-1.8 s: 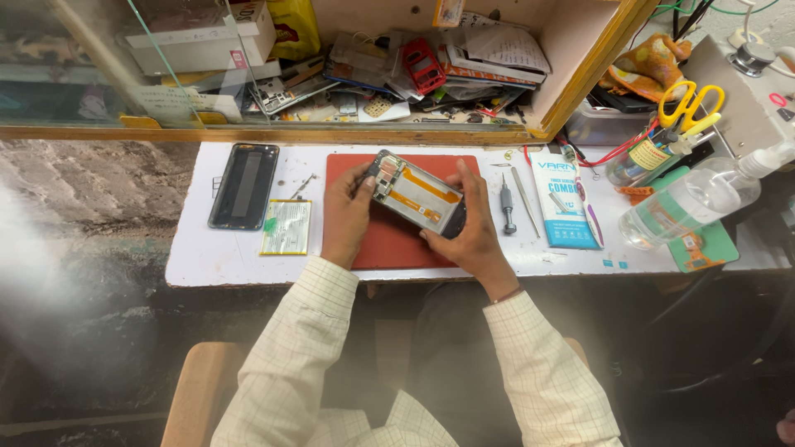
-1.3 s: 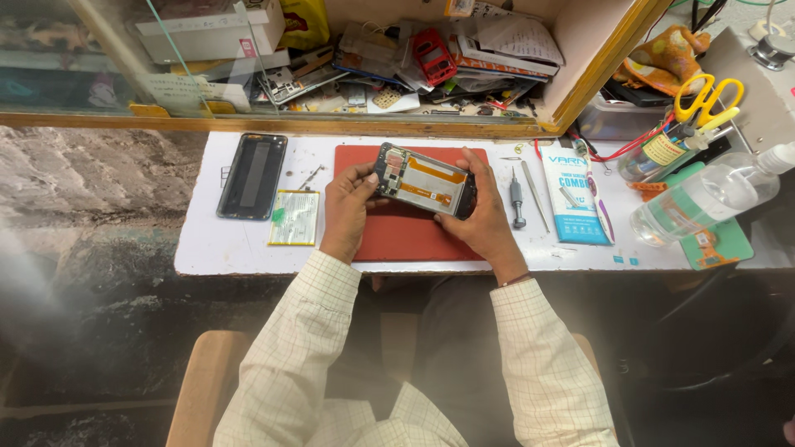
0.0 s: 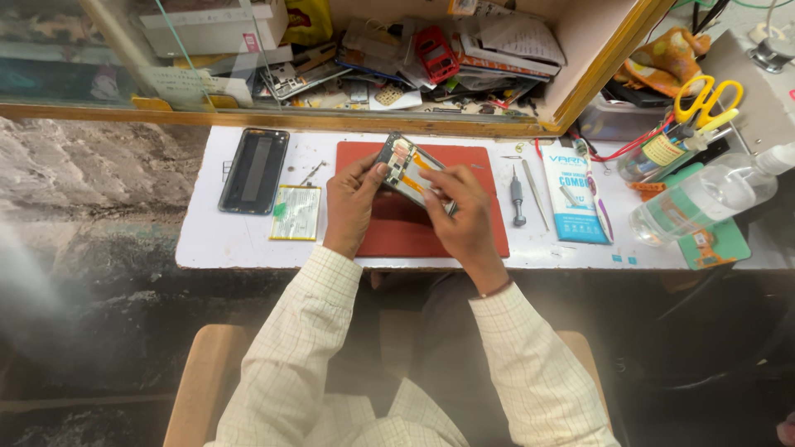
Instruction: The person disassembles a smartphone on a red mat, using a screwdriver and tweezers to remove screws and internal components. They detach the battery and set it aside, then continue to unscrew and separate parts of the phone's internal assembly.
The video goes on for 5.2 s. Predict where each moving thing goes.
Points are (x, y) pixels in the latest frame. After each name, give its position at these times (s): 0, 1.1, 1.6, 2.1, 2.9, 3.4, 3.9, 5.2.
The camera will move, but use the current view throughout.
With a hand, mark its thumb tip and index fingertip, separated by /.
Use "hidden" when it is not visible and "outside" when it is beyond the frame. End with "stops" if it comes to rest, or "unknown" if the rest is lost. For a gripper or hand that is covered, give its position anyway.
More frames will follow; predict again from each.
opened smartphone with orange flex cables: (415, 173) (418, 186) (421, 190) (422, 191) (416, 187) (417, 187) (417, 185) (425, 197)
left hand: (382, 167)/(386, 153) (380, 165)/(386, 155) (381, 166)/(385, 158) (378, 165)/(384, 157) (367, 160)/(376, 151) (367, 159)/(379, 153) (370, 166)/(383, 151) (373, 187)/(379, 164)
right hand: (430, 196)/(424, 177) (441, 201)/(437, 196) (458, 222)/(455, 218) (491, 234)/(491, 229) (471, 232)/(480, 211) (431, 236)/(459, 180) (411, 234)/(454, 172) (438, 239)/(467, 161)

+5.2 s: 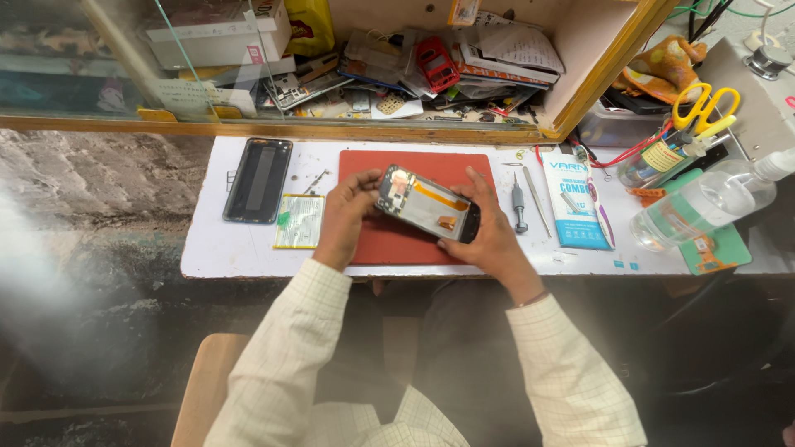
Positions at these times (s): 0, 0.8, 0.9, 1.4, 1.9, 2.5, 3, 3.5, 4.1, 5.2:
silver phone battery with green tab: (298, 221) (298, 221) (298, 221) (298, 221) (298, 221) (314, 220) (305, 201) (265, 162) stops
left hand: (375, 193)/(381, 171) (333, 220)/(344, 193) (335, 220)/(343, 192) (391, 232)/(386, 179) (372, 231)/(362, 201) (331, 248)/(283, 207) (291, 213)/(286, 191) (252, 168)/(239, 152) (261, 175)/(241, 162) (345, 202)/(317, 164)
right hand: (440, 245)/(468, 168) (448, 240)/(451, 163) (451, 236)/(458, 167) (525, 225)/(540, 212) (509, 206)/(522, 206) stops

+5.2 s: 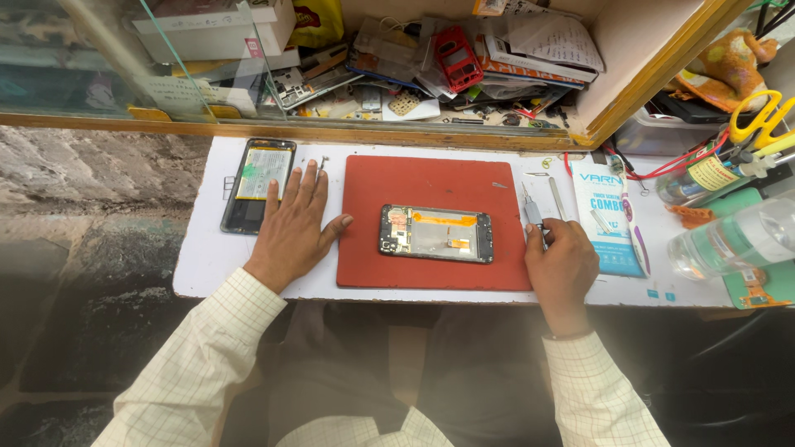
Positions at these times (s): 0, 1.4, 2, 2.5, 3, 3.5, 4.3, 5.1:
gray precision screwdriver: (533, 214) (456, 249) (455, 254) (467, 249) (466, 246) (445, 258) (412, 235) (400, 239)
left hand: (349, 217)/(321, 173) (393, 265)/(389, 213) (394, 267)/(389, 217) (395, 267)/(390, 213) (394, 268)/(390, 215) (394, 267)/(389, 214) stops
right hand: (531, 227)/(544, 226) (465, 251)/(462, 236) (464, 259)/(464, 243) (476, 255)/(481, 240) (473, 253)/(480, 238) (453, 263)/(455, 248) (414, 241)/(416, 213) (394, 258)/(399, 217)

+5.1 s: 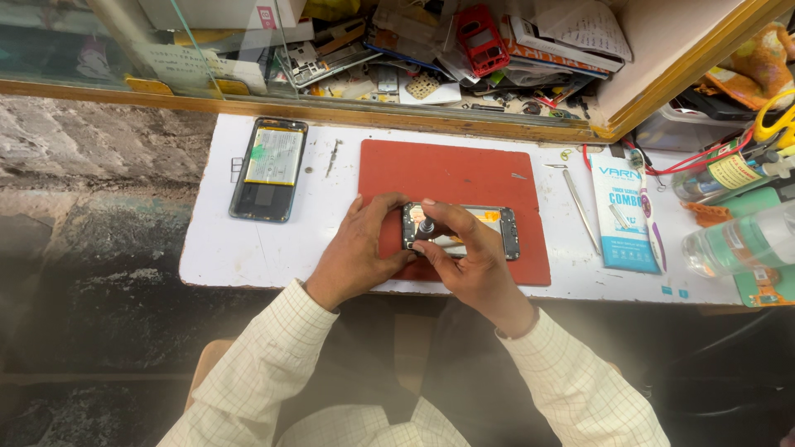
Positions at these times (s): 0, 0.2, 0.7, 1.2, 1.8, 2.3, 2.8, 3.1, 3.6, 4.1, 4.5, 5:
gray precision screwdriver: (425, 230) (431, 228) (427, 228) (429, 227) (424, 233) (432, 224) (424, 231) (425, 226) (427, 227) (432, 223) (444, 227) (446, 214)
left hand: (414, 254)/(404, 201) (413, 259)/(405, 201) (415, 258)/(405, 202) (412, 259)/(404, 202) (411, 258)/(404, 201) (414, 256)/(405, 202) (413, 258)/(405, 201) (413, 259)/(405, 201) (413, 258)/(405, 201) (412, 259)/(406, 203) (408, 261)/(411, 207) (404, 239)/(404, 229)
right hand: (417, 249)/(429, 207) (426, 243)/(436, 193) (422, 249)/(433, 202) (420, 247)/(436, 201) (431, 254)/(433, 216) (417, 243)/(440, 189) (431, 242)/(424, 198) (424, 243)/(426, 196) (432, 241)/(436, 198) (421, 241)/(438, 191) (438, 242)/(460, 198) (440, 229)/(478, 186)

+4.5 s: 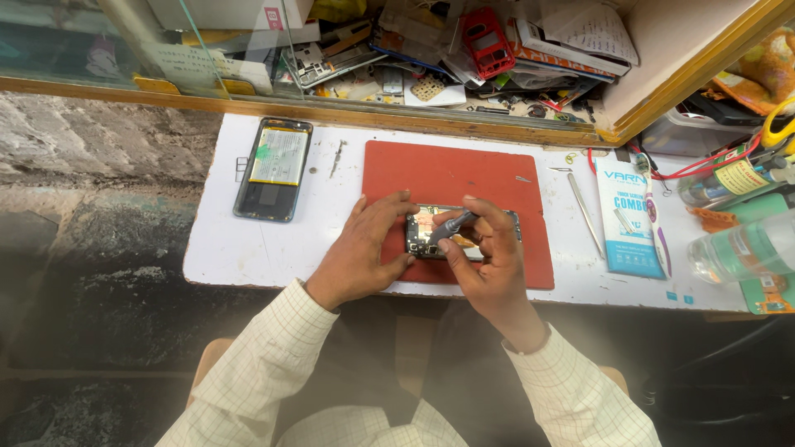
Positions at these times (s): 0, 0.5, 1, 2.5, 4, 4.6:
gray precision screwdriver: (448, 228) (451, 216) (478, 215) (439, 206) (432, 204) (432, 211)
left hand: (412, 262)/(415, 208) (408, 240)/(408, 230) (322, 183)/(318, 180) (420, 266)/(412, 204) stops
right hand: (442, 243)/(465, 200) (444, 231)/(483, 188) (469, 229)/(511, 189) (424, 221)/(440, 180) (417, 220)/(426, 175) (417, 231)/(442, 193)

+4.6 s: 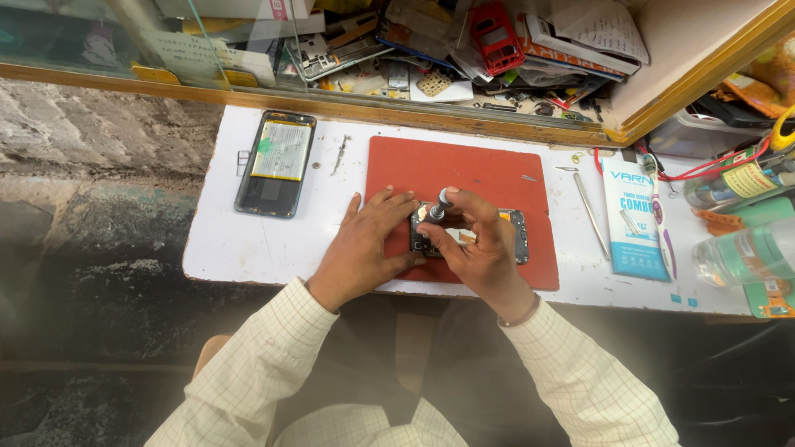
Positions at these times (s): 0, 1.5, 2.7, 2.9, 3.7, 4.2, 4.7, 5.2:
gray precision screwdriver: (437, 210) (438, 209) (430, 211) (434, 208) (451, 202) (453, 201) (463, 211) (455, 219)
left hand: (421, 263)/(416, 203) (421, 264)/(416, 201) (420, 265)/(415, 202) (420, 265)/(417, 202) (415, 253)/(413, 212) (412, 238)/(405, 229) (338, 192)/(331, 192) (332, 185)/(328, 179)
right hand: (421, 230)/(448, 193) (422, 221)/(450, 179) (435, 231)/(438, 184) (426, 226)/(438, 175) (444, 216)/(474, 167) (447, 211)/(484, 165) (457, 222)/(493, 180) (448, 230)/(478, 187)

